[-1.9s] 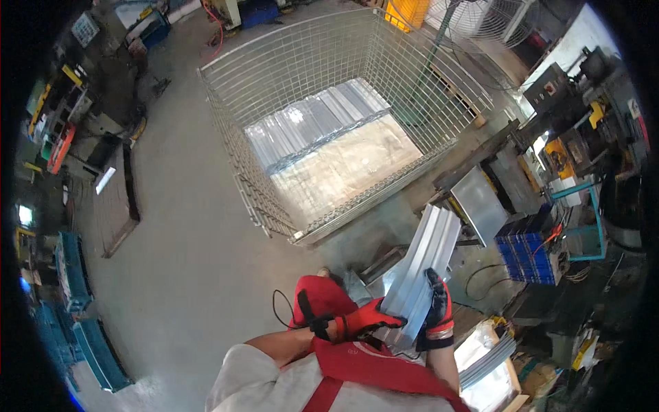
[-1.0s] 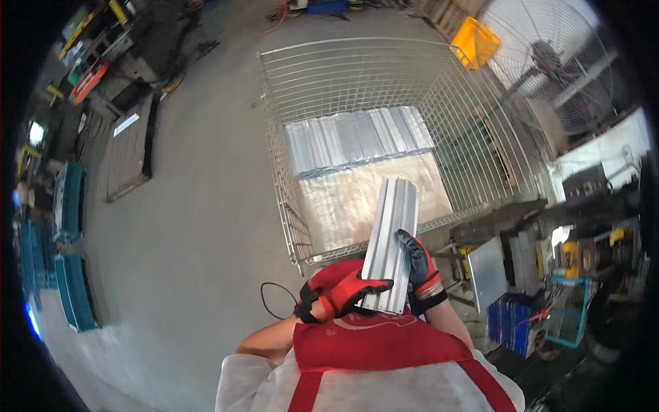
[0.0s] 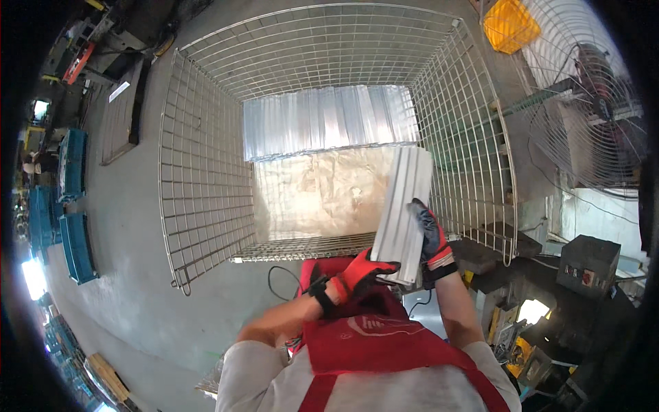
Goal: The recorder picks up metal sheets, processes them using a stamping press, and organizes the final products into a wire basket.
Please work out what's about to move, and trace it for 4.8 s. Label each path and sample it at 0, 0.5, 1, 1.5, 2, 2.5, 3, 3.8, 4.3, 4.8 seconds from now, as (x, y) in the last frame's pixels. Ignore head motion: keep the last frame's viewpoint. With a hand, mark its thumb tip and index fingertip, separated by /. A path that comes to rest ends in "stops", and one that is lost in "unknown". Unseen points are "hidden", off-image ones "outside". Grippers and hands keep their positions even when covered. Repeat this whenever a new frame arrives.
stack of punched metal strips: (403, 215) (400, 165) (381, 127) (374, 117) stops
left hand: (393, 268)/(399, 256) (401, 199)/(403, 192) (387, 156)/(390, 149) (379, 147)/(381, 137) (378, 149)/(376, 145) (377, 143)/(381, 149) (370, 150)/(375, 162) (363, 137)/(375, 146) (358, 154)/(367, 159) (353, 181)/(363, 181)
right hand: (422, 212)/(413, 202) (415, 176)/(407, 173) (402, 151)/(398, 148) (390, 138)/(386, 138) (382, 148)/(381, 148) (387, 142)/(386, 143) (399, 150)/(399, 151) (398, 148)/(395, 147) (396, 153)/(390, 150) (384, 161)/(382, 156)

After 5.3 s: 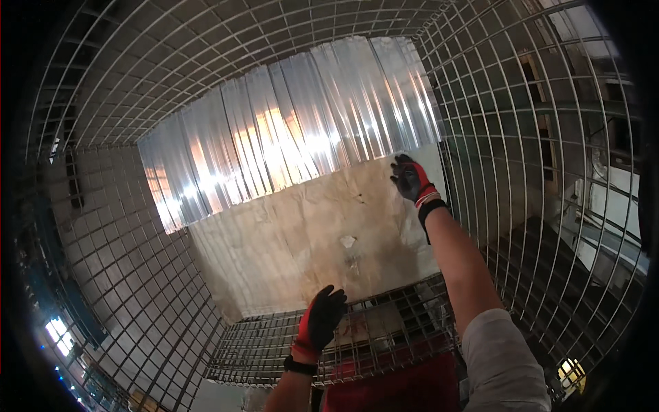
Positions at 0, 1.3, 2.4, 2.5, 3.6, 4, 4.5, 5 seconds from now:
left hand: (319, 298)/(333, 289) (345, 343)/(348, 319) unknown
right hand: (400, 159)/(399, 158) (391, 238)/(385, 226) outside outside outside outside outside outside

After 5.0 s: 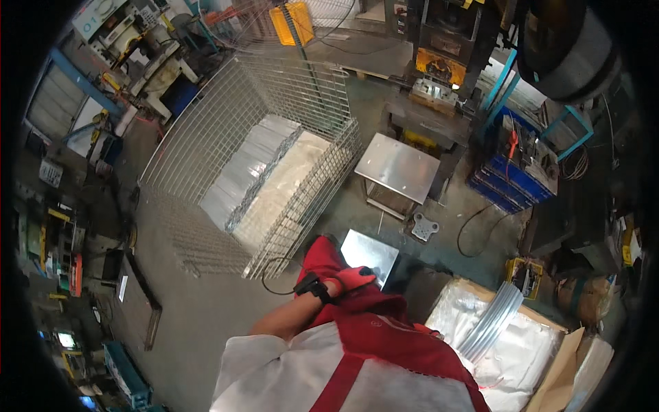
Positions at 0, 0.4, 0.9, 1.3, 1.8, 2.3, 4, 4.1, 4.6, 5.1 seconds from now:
fanned stack of metal strips: (492, 323) (492, 323) (492, 323) (492, 323) (492, 332) (490, 336) (512, 299) (512, 286) (444, 179) (413, 163)
left hand: (374, 278)/(371, 277) (370, 255)/(369, 256) (372, 218)/(375, 220) (367, 221)/(373, 217) (367, 220)/(371, 217) (375, 225)/(380, 222) (495, 301)/(507, 269) (501, 290)/(508, 261) (421, 184)/(428, 186) (409, 181)/(401, 172)
right hand: (401, 315)/(409, 311) (399, 281)/(409, 281) (412, 263)/(421, 262) (489, 282)/(500, 280) (497, 339)/(504, 346) (496, 349)/(500, 348) (516, 314)/(513, 303) (515, 301)/(520, 292) (449, 202)/(450, 192) (423, 181)/(434, 191)

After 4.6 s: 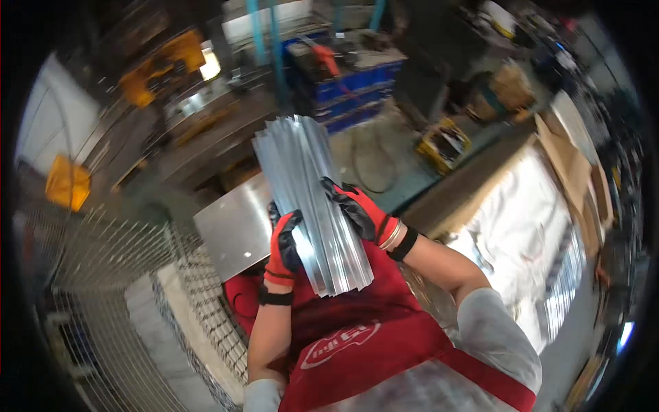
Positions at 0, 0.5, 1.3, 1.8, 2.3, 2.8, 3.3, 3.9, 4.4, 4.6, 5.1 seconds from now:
fanned stack of metal strips: (313, 206) (261, 209) (243, 229) (230, 229) stops
flat metal strip: hidden hidden hidden (296, 195) (285, 187) (226, 158) (218, 153) (217, 152) (218, 149) (217, 150) (220, 154)
left hand: (288, 221)/(298, 211) (273, 220)/(256, 218) (309, 239)/(284, 217) (300, 240)/(284, 221) (286, 240)/(283, 220) (239, 199)/(251, 197) (225, 187)/(238, 187) (225, 181)/(239, 186) (227, 180)/(239, 185) (226, 181)/(238, 187) (226, 184)/(240, 191)
right hand: (343, 205)/(328, 190) (284, 200)/(304, 192) (288, 188)/(297, 182) (287, 188)/(297, 181) (291, 169)/(291, 174) (230, 142)/(229, 145) (232, 147)/(224, 153) (225, 151)/(225, 158) (229, 149)/(226, 154) stops

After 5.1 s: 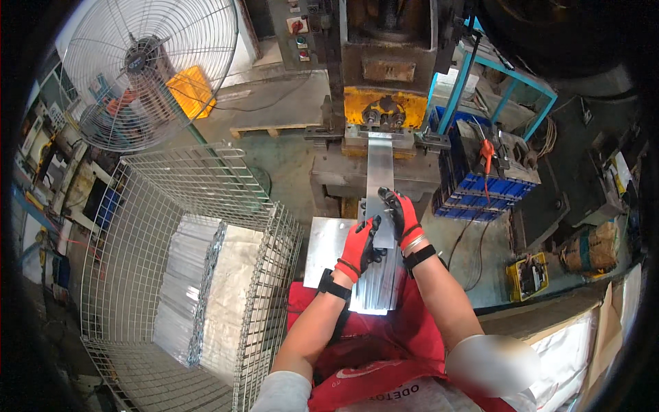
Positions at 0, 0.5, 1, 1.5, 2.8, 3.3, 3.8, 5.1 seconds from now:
flat metal strip: (380, 187) (384, 185) (397, 231) (385, 208) (381, 184) (380, 184) (380, 185) (321, 254)
left hand: (375, 217)/(380, 228) (374, 221)/(382, 223) (362, 292)/(359, 283) (317, 243)/(314, 230) (376, 221)/(387, 228) (376, 223)/(385, 227) (374, 224)/(385, 232) (317, 292)/(305, 286)
right hand: (387, 193)/(380, 194) (393, 206)/(385, 201) (403, 260)/(394, 212) (390, 221)/(392, 221) (385, 186)/(378, 192) (385, 186)/(379, 192) (385, 189)/(379, 194) (397, 251)/(412, 243)

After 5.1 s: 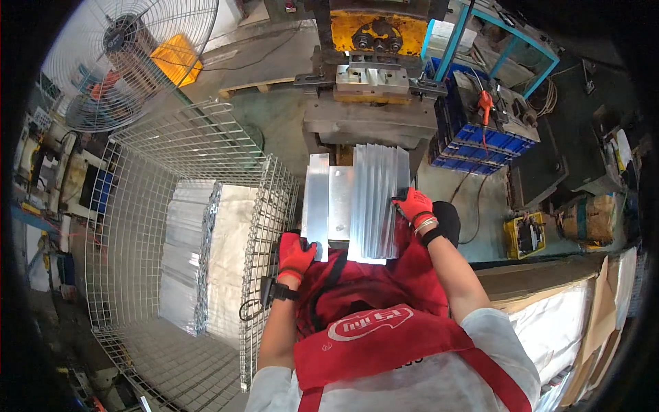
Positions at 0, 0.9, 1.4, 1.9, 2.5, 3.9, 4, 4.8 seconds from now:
flat metal strip: (402, 200) (390, 176) (371, 136) (374, 132) (376, 134) (383, 189) (384, 195) (379, 138)
left hand: (314, 246)/(302, 241) (369, 235)/(388, 235) (371, 206)/(366, 175) (371, 164)/(376, 169) (372, 165)/(378, 174) (348, 227)/(341, 224) (347, 230)/(339, 225) (379, 213)/(371, 178)
right hand: (394, 201)/(409, 193) (403, 170)/(379, 162) (383, 143)/(379, 148) (381, 133)/(381, 143) (381, 136)/(373, 136) (392, 186)/(395, 152) (391, 196)/(389, 164) (380, 123)/(387, 134)

